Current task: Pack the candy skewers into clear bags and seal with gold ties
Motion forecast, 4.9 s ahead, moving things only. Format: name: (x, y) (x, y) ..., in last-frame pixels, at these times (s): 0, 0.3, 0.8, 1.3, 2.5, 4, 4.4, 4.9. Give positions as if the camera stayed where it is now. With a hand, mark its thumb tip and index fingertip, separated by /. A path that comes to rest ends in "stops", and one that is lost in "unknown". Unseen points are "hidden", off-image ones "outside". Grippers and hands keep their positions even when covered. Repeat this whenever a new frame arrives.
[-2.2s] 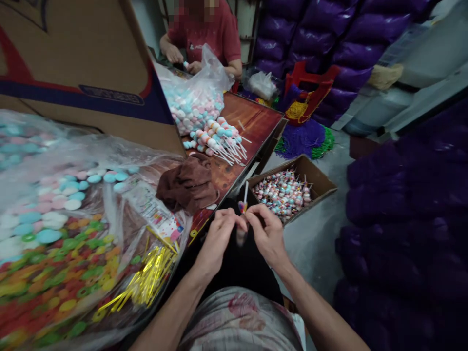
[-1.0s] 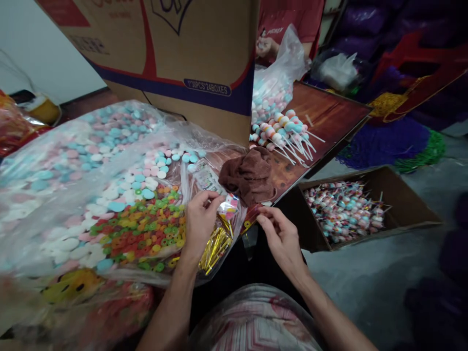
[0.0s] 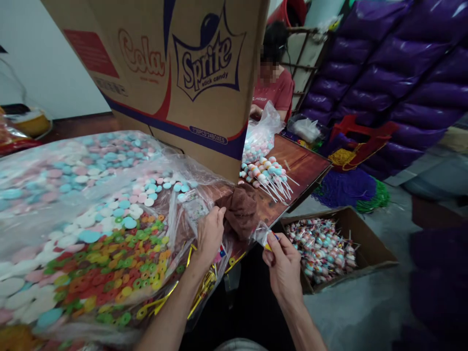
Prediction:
clear printed candy bag: (262, 235) (261, 224) (236, 216) (237, 221) (216, 214) (221, 224) stops
pastel candy skewer with blue ends: hidden hidden hidden hidden hidden (246, 232) (241, 230) (234, 229)
left hand: (223, 209)/(223, 220) (224, 221)/(228, 215) (228, 215)/(233, 217) (221, 212)/(221, 216) (196, 210)/(199, 214) (208, 213)/(206, 220) (205, 213)/(208, 218) (225, 217)/(224, 217)
right hand: (269, 233)/(268, 242) (267, 223)/(266, 229) (249, 217)/(249, 227) (252, 218)/(257, 234) (289, 195)/(287, 196) (278, 244)/(276, 246) (272, 244)/(270, 249) (259, 251)/(255, 258)

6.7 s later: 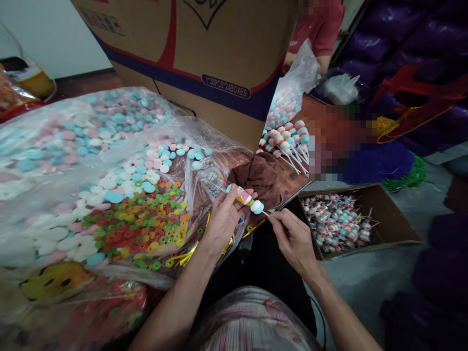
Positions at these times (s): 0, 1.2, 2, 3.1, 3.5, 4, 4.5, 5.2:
clear printed candy bag: (235, 192) (230, 197) (229, 191) (233, 187) (226, 188) (163, 189) (173, 187) (214, 184)
pastel candy skewer with blue ends: (246, 199) (247, 206) (238, 201) (233, 187) (226, 188) (163, 190) (174, 188) (214, 185)
left hand: (241, 185)/(243, 190) (232, 182)/(235, 193) (234, 186)/(240, 193) (247, 196)/(250, 197) (242, 204)/(252, 200) (180, 209)/(185, 205) (181, 205)/(178, 208) unknown
right hand: (273, 219)/(269, 224) (275, 218)/(273, 227) (255, 227)/(251, 230) (253, 224)/(253, 237) (242, 217)/(243, 228) (210, 222)/(204, 228) (218, 209)/(215, 215) (214, 208)/(214, 212)

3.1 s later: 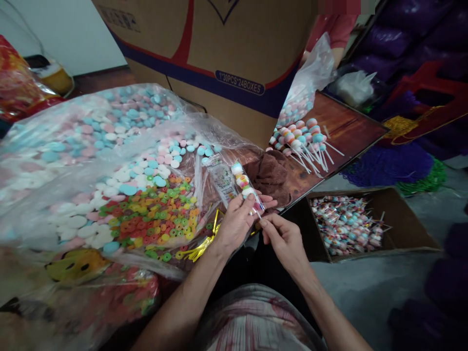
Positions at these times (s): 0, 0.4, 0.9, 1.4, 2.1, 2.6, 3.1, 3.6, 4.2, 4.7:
clear printed candy bag: (244, 183) (238, 183) (178, 181) (186, 181) (225, 179) (215, 178) (226, 178) (231, 179) (262, 237) (294, 196)
pastel candy skewer with blue ends: (244, 183) (238, 183) (178, 182) (186, 182) (225, 180) (215, 179) (225, 179) (231, 180) (262, 237) (294, 196)
gold twist tie: hidden hidden hidden hidden (219, 202) (213, 203) (221, 204) (231, 209) (272, 199) (294, 224)
left hand: (258, 192)/(261, 193) (254, 200)/(263, 197) (193, 202)/(197, 199) (193, 199)/(189, 202) unknown
right hand: (263, 220)/(263, 233) (253, 213)/(253, 223) (220, 216)/(213, 222) (227, 205)/(224, 210) (225, 202)/(224, 206) (220, 200)/(223, 206) (226, 199)/(221, 200) (239, 207)/(229, 205) (277, 206)/(273, 212) (299, 234)/(289, 229)

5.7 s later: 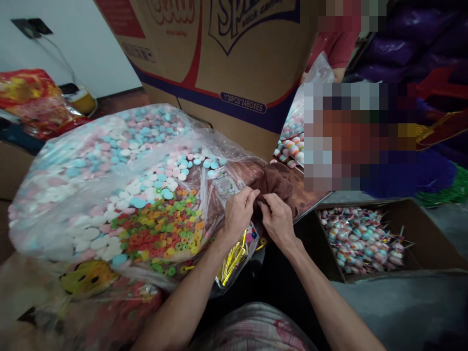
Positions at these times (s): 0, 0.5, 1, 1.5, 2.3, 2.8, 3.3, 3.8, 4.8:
clear printed candy bag: (229, 188) (229, 188) (231, 203) (233, 189) (238, 199) (236, 192) (233, 190) (235, 196) (235, 201)
pastel candy skewer with white ends: hidden hidden hidden hidden hidden (293, 158) (278, 187) (279, 205) (275, 213)
left hand: (257, 190)/(257, 202) (233, 199)/(231, 197) (221, 182)/(222, 183) (219, 185)/(220, 191) (225, 189)/(218, 192) (217, 190)/(214, 191) (214, 190)/(215, 191) (216, 189)/(219, 191) (218, 189)/(219, 190)
right hand: (262, 200)/(256, 200) (267, 193)/(265, 191) (248, 208)/(248, 199) (246, 197)/(247, 206) (272, 184)/(270, 198) (303, 166)/(303, 168) (299, 202)/(299, 203) (305, 222)/(302, 222) (304, 227)/(301, 227)

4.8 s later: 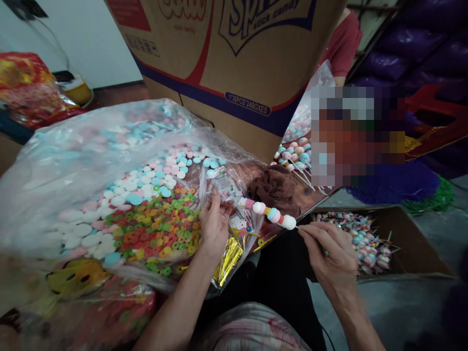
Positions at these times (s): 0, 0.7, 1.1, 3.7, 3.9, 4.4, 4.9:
pastel candy skewer with white ends: (274, 215) (276, 218) (272, 221) (259, 219) (258, 218) (255, 216) (250, 216)
left hand: (219, 189)/(219, 189) (219, 189)/(219, 191) (217, 190)/(217, 191) (219, 191)/(222, 194) (223, 192)/(225, 196) (238, 194)/(240, 197) (234, 192)/(240, 197)
right hand: (303, 230)/(300, 230) (306, 234)/(303, 233) (302, 237)/(299, 236) (281, 240)/(277, 243) (280, 238)/(275, 241) (275, 234)/(269, 236) (266, 236)/(266, 242)

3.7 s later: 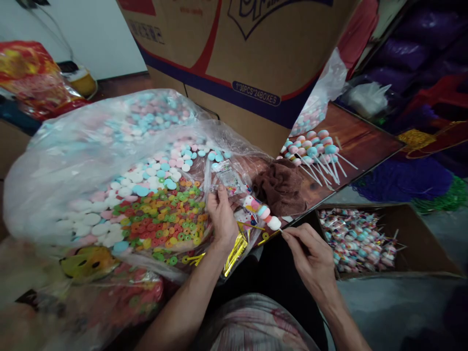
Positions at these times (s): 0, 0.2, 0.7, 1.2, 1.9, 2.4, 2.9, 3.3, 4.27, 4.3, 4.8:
clear printed candy bag: (242, 201) (242, 200) (243, 196) (244, 197) (245, 191) (248, 184) (229, 198) (224, 187) (262, 194) stops
pastel candy skewer with white ends: (264, 213) (263, 212) (260, 209) (256, 209) (247, 193) (248, 185) (229, 199) (224, 188) (262, 195) stops
gold twist tie: hidden hidden hidden hidden hidden hidden hidden (248, 224) (245, 210) (245, 209) (256, 220)
left hand: (225, 184)/(227, 187) (228, 184)/(230, 189) (244, 187)/(245, 191) (240, 184)/(246, 190) (250, 188)/(255, 194) (262, 199)/(269, 203) (238, 224)/(246, 218) (230, 207)/(226, 217) unknown
right hand: (287, 233)/(282, 237) (285, 232)/(280, 234) (280, 227)/(274, 229) (271, 229)/(271, 235) (263, 232)/(263, 243) (259, 224)/(259, 234) (238, 230)/(234, 250) (261, 225)/(257, 227) (254, 219)/(257, 224) (254, 219)/(257, 224) (260, 221)/(260, 222)

